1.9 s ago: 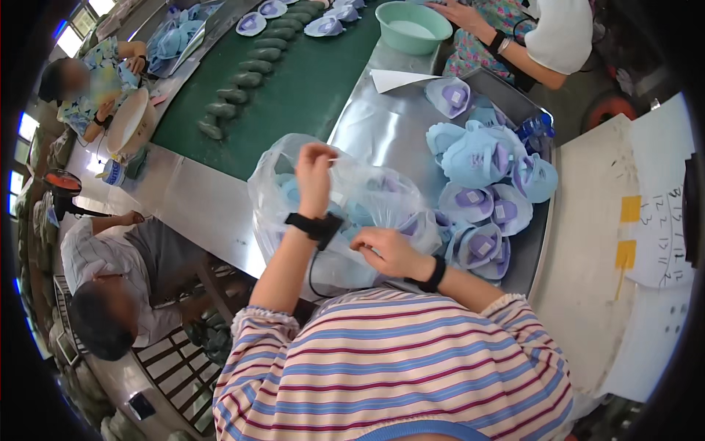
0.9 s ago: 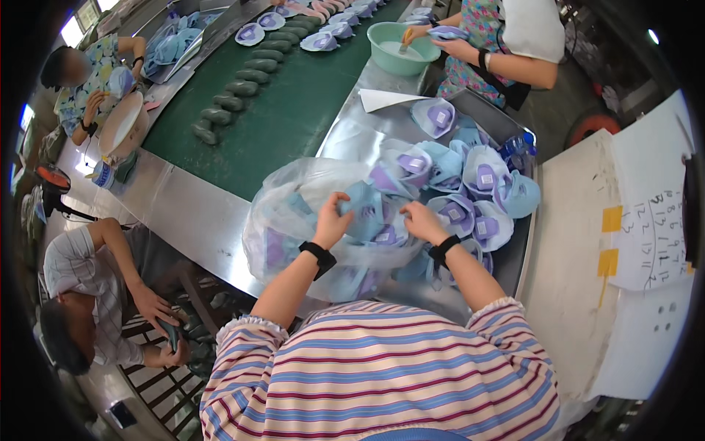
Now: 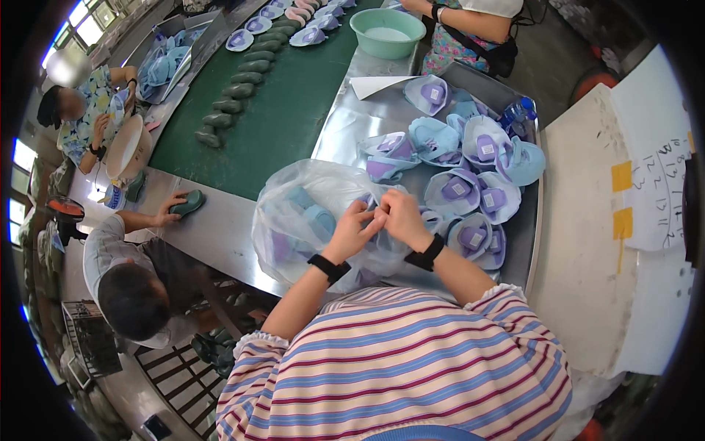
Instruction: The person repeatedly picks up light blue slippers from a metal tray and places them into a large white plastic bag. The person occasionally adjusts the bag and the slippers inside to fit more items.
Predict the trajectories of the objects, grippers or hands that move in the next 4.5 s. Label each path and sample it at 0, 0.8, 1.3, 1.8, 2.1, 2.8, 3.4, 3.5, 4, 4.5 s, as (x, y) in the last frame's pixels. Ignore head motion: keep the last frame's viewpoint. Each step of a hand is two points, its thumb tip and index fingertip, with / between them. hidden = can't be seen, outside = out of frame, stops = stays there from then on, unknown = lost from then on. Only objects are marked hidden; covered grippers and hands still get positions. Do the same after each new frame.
translucent white plastic bag: (334, 226) (357, 231) (344, 232) (344, 232) (344, 232) (344, 232) (344, 221) (337, 226) (325, 228) (323, 231)
light blue shoe upper: (369, 209) (307, 185) (314, 202) (309, 174) (315, 170) (152, 104) (196, 104) stops
light blue shoe upper: hidden hidden (365, 202) (370, 173) (379, 169) (154, 86) (164, 108) stops
left hand: (378, 222)/(375, 214) (286, 203)/(290, 191) (321, 229)/(313, 195) (302, 196)/(299, 181) (312, 191)/(311, 177) (197, 120)/(196, 118) (315, 283)/(321, 259) (293, 279)/(290, 259) (312, 242)/(287, 221) (304, 219)/(295, 217)
right hand: (383, 205)/(391, 208) (409, 203)/(413, 178) (375, 190)/(356, 189) (385, 178)/(395, 154) (391, 171)/(390, 157) (365, 236)/(359, 222) (331, 294)/(323, 282) (327, 289)/(314, 277) (326, 189)/(323, 162) (342, 240)/(328, 219)

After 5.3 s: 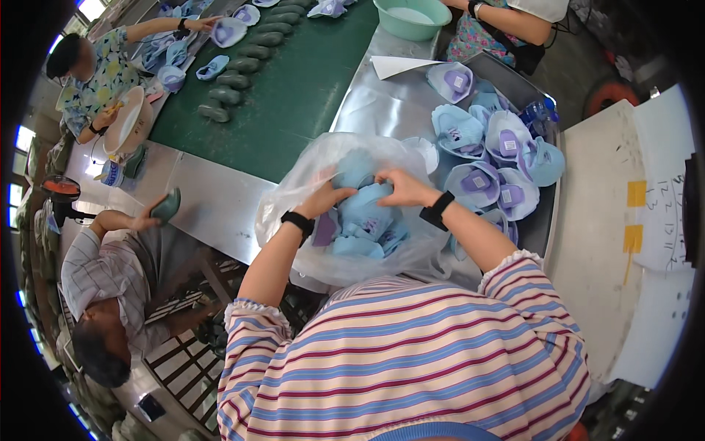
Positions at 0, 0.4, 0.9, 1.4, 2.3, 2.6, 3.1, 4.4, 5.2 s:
translucent white plastic bag: (352, 209) (360, 219) (367, 230) (367, 230) (367, 230) (339, 216) (342, 220) (329, 223) (398, 207)
light blue shoe upper: (355, 171) (349, 194) (342, 167) (341, 145) (514, 132) (500, 142) hidden hidden hidden
light blue shoe upper: (367, 212) (407, 202) (440, 248) (401, 203) (508, 199) (509, 186) stops
light blue shoe upper: hidden hidden hidden hidden (330, 206) (330, 206) (325, 188) (462, 282) (462, 282)
light blue shoe upper: hidden hidden hidden hidden (382, 228) (382, 228) (382, 228) (414, 235) (434, 193)
light blue shoe upper: hidden hidden hidden hidden hidden (344, 245) (344, 245) (344, 245) (388, 224)
left hand: (355, 195)/(341, 168) (352, 215)/(354, 194) (305, 157)/(302, 148) (317, 148)/(318, 139) (358, 244)/(360, 230) (310, 202)/(302, 195) (324, 221)/(311, 185) (311, 201)/(301, 175) (377, 233)/(368, 214)
right hand: (382, 200)/(381, 185) (427, 185)/(415, 167) (462, 222)/(444, 198) (426, 200)/(427, 182) (537, 150)/(534, 145) (480, 166)/(483, 154) (377, 187)/(372, 158) (429, 237)/(409, 224) (451, 195)/(456, 173)

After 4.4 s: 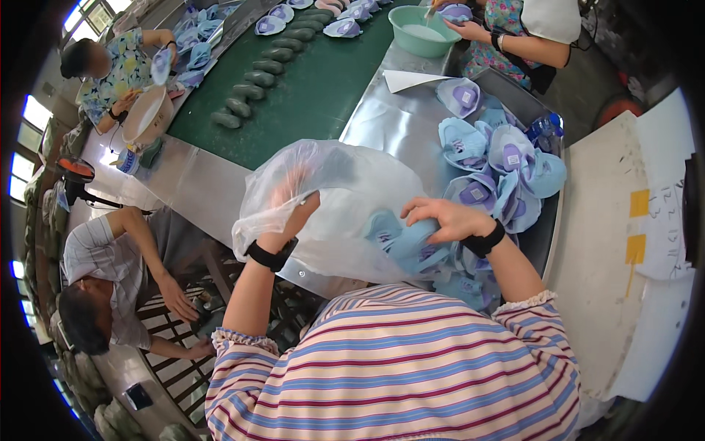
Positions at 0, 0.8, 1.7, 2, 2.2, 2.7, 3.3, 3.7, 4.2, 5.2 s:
translucent white plastic bag: (331, 209) (396, 190) (396, 190) (396, 190) (396, 190) (396, 190) (396, 190) (350, 217) (346, 213) (517, 253)
light blue shoe upper: (419, 245) (442, 204) (446, 203) (458, 210) (457, 210) (424, 210) (374, 200) (264, 140) (233, 142) (240, 68)
light blue shoe upper: (384, 230) (393, 233) (416, 228) (412, 226) (375, 201) (372, 202) (363, 218) (284, 166) (255, 156) (217, 87)
left hand: (317, 196)/(310, 170) (382, 242)/(375, 223) (407, 243)/(406, 218) (396, 239)/(395, 219) (361, 199)/(355, 179) (366, 191)/(355, 190) (365, 204)/(366, 187) (247, 147)/(255, 143) (222, 148)/(220, 146) (383, 241)/(399, 240)
right hand: (432, 243)/(413, 227) (457, 202)/(463, 182) (458, 198)/(472, 180) (471, 205)/(485, 188) (471, 203)/(482, 187) (439, 190)/(432, 160) (387, 196)/(387, 154) (393, 272)/(394, 267) (423, 257)/(423, 249) (446, 276)/(476, 211)

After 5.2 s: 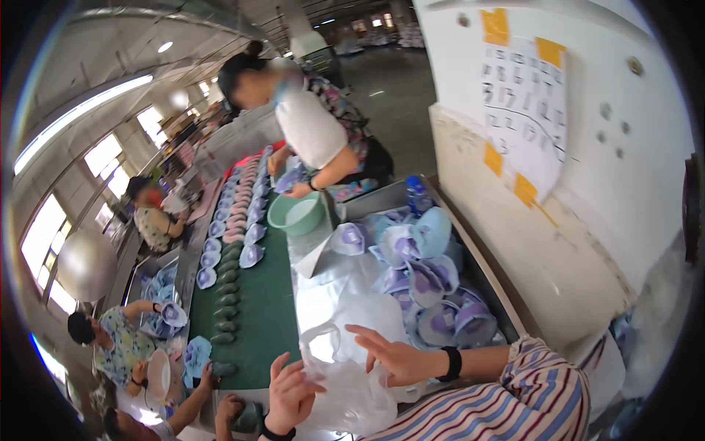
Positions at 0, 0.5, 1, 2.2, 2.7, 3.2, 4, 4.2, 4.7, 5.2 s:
translucent white plastic bag: (355, 364) (449, 378) (553, 388) hidden hidden hidden hidden hidden hidden hidden
crumpled clear plastic bag: hidden (659, 265) (659, 265) (659, 265) (661, 270) (667, 249) (659, 284) (659, 284) (659, 284) (650, 271)
left hand: (323, 392)/(327, 388) (405, 410)/(377, 353) (453, 360)/(453, 354) (622, 390)/(634, 385) (655, 306)/(663, 284) (679, 216)/(675, 207) (650, 287)/(651, 265) (660, 263)/(658, 247) unknown
right hand: (379, 384)/(349, 346) (500, 370)/(500, 361) (586, 416)/(586, 414) unknown

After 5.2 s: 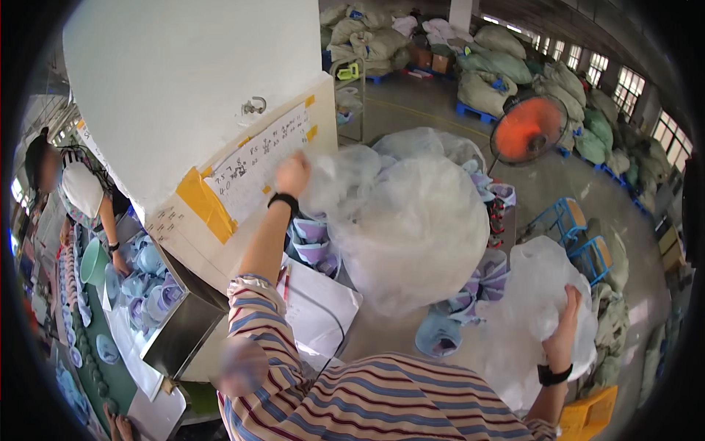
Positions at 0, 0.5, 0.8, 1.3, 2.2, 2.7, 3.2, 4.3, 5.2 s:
translucent white plastic bag: (534, 325) (500, 334) (524, 339) (542, 341) (529, 328) (506, 347) (508, 351) (523, 361) (548, 358)
crumpled clear plastic bag: (342, 182) (420, 188) (535, 223) (553, 275) (532, 272) hidden hidden hidden hidden
crumpled clear plastic bag: hidden hidden hidden (382, 109) (419, 176) (439, 210) (497, 206) (542, 286) (570, 267)
left hand: (296, 169)/(293, 159) (448, 270)/(465, 259) (434, 236)/(439, 220) (373, 136)/(369, 130) (381, 157)/(376, 153) (536, 289)/(548, 279) (548, 300)/(559, 288) (476, 250)/(491, 233) (401, 211)/(399, 203)
right hand: (537, 315)/(564, 285) (498, 307)/(517, 273) (557, 302)/(569, 279) (551, 313)/(584, 273) (544, 325)/(548, 297) (512, 293)/(544, 236) (537, 315)/(553, 290) (537, 327)/(546, 293) (577, 322)/(590, 302)

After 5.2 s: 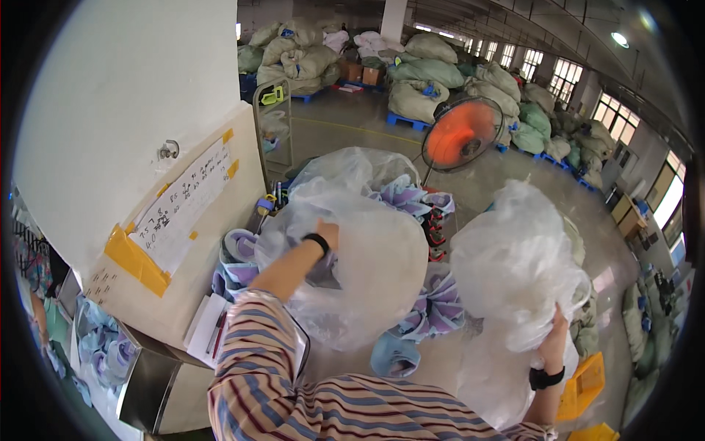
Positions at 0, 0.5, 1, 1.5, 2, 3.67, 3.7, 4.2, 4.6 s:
translucent white plastic bag: (512, 358) (496, 366) (490, 388) (494, 375) (486, 362) (483, 414) (483, 412) (475, 392) (478, 392)
large translucent plastic bag: (350, 265) (350, 265) (350, 265) (350, 265) (335, 271) (317, 302) (317, 302) (312, 281) (306, 258)
crumpled clear plastic bag: (515, 265) (480, 256) (460, 287) (503, 292) (512, 253) (515, 282) (513, 286) (514, 287) (491, 281)
crumpled clear plastic bag: (342, 220) (235, 162) (496, 260) (537, 279) hidden hidden hidden hidden hidden
left hand: (318, 234)/(315, 225) (168, 106)/(169, 106) (487, 349)/(482, 336) (303, 201)/(306, 202) (441, 334)/(440, 321) (490, 385)/(502, 377) (486, 387)/(499, 380) (353, 295)/(351, 268) (251, 164)/(246, 154)
right hand: (535, 317)/(545, 294) (518, 316)/(517, 293) (490, 351)/(480, 344) (523, 332)/(525, 319) (516, 322)/(528, 298) (514, 355)/(524, 328) (520, 353)/(529, 328) (519, 346)/(534, 319) (499, 338)/(504, 315)

